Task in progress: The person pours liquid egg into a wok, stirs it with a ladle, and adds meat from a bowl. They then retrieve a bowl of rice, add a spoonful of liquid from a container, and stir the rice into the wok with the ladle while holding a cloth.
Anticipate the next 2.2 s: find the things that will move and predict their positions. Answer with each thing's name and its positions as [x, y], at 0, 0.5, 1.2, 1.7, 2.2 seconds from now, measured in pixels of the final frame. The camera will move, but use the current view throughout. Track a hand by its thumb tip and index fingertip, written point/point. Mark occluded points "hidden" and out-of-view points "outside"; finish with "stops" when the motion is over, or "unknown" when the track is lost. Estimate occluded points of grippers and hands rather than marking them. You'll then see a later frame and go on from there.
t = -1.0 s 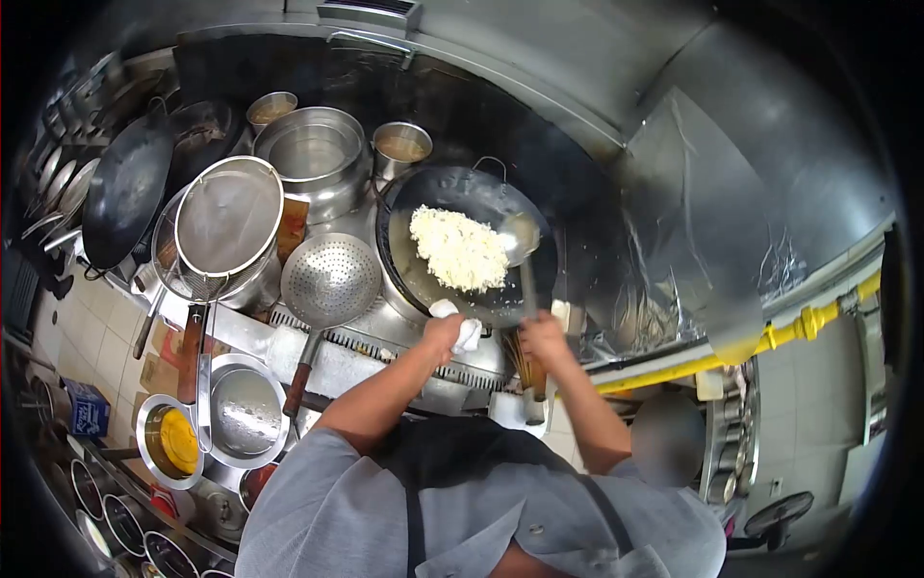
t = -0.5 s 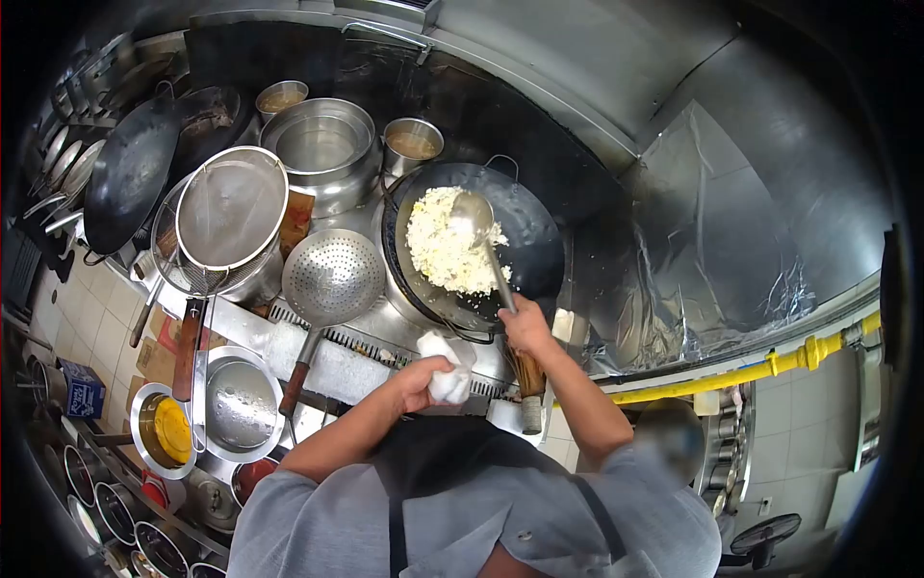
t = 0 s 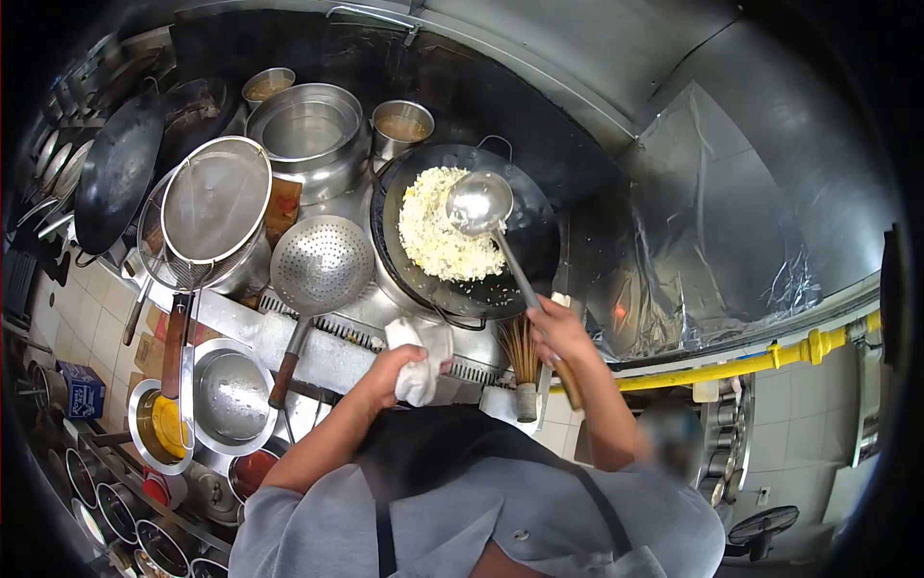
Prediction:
long-handled metal ladle: [502, 244] [521, 277] [517, 295] [517, 232] [513, 303]
white cloth: [417, 360] [403, 360] [403, 348] [442, 329] [460, 356]
black wok with fried rice: [469, 231] [469, 231] [469, 231] [469, 231] [477, 251]
left hand: [424, 347]/[444, 343] [401, 351]/[437, 340] [404, 334]/[421, 342] [446, 309]/[459, 316] [461, 336]/[473, 340]
right hand: [526, 309]/[520, 299] [544, 335]/[539, 321] [541, 350]/[537, 337] [523, 276]/[530, 252] [554, 374]/[551, 335]

